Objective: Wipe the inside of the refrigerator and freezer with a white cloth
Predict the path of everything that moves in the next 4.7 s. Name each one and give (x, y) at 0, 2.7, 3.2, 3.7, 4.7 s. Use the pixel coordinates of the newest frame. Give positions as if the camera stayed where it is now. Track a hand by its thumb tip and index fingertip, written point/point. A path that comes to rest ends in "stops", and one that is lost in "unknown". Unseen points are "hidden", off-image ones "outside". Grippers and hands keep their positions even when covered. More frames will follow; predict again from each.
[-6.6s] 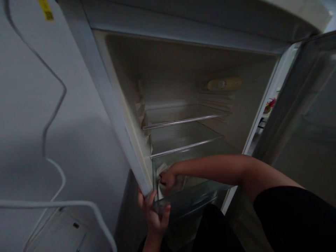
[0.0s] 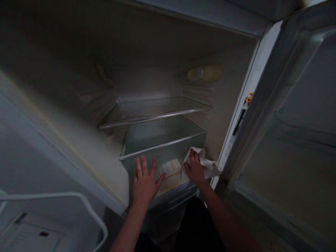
white cloth: (202, 165) hidden hidden hidden (319, 131)
refrigerator door with clear shelves: (291, 137) (291, 137) outside outside outside
left hand: (163, 172)/(155, 158) (238, 205)/(238, 190) (292, 227)/(275, 207) (292, 222)/(278, 207) (287, 224)/(274, 210)

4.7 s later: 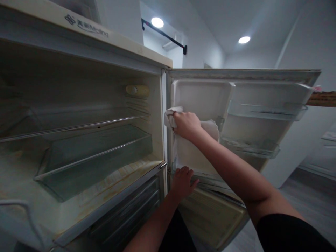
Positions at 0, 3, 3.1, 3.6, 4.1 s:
white cloth: (189, 124) (184, 116) (186, 118) (180, 117) (187, 103)
right hand: (177, 125)/(177, 121) (186, 121)/(180, 117) (190, 124)/(187, 122) (185, 119)/(179, 122) (195, 109)/(193, 100)

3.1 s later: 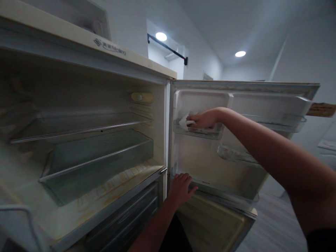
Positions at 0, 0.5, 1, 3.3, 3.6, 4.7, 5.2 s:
white cloth: (188, 124) (182, 123) (189, 110) (264, 107) (241, 112) (237, 141) (237, 140)
refrigerator door with clear shelves: (227, 140) (227, 139) (226, 137) (220, 138) stops
left hand: (196, 188)/(191, 182) (197, 187)/(192, 181) (198, 185)/(193, 180) (191, 184)/(188, 183) stops
right hand: (192, 130)/(189, 128) (187, 125)/(181, 128) (197, 116)/(195, 108) (262, 108)/(271, 114) (240, 136)/(230, 131) (246, 145)/(237, 138) (247, 143)/(248, 142)

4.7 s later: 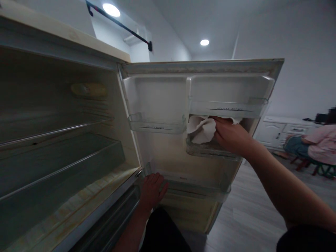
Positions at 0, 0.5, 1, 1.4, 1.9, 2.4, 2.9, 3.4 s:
white cloth: (204, 129) (205, 127) (201, 128) (191, 146) (190, 142) (207, 149) (211, 147) (217, 152)
left hand: (167, 182)/(164, 181) (168, 181)/(166, 180) (171, 177)/(168, 178) (172, 177)/(168, 178) (173, 176)/(169, 177) (172, 176)/(169, 176) (173, 176)/(169, 177) (174, 174)/(171, 174)
right hand: (212, 131)/(204, 125) (213, 129)/(214, 128) (198, 131)/(194, 131) (197, 154)/(194, 147) (197, 143)/(199, 141) (211, 149)/(205, 140) (210, 148)/(209, 138) (213, 149)/(207, 137)

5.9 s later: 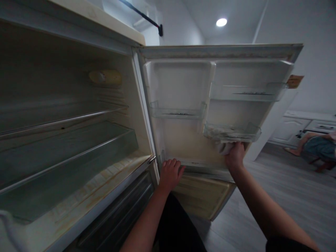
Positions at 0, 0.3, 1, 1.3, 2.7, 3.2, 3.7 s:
white cloth: (227, 146) (194, 140) (180, 148) (185, 154) (168, 159) (186, 158) (203, 157)
refrigerator door with clear shelves: (205, 114) (206, 114) (208, 114) (209, 114) (210, 113) stops
left hand: (184, 167)/(180, 167) (184, 167)/(180, 166) (183, 168)/(179, 168) (184, 167)/(181, 167) (172, 176)/(169, 163) stops
right hand: (234, 138)/(231, 134) (194, 143)/(194, 139) (193, 146)/(181, 139) (195, 155)/(182, 152) (179, 159)/(173, 154) unknown

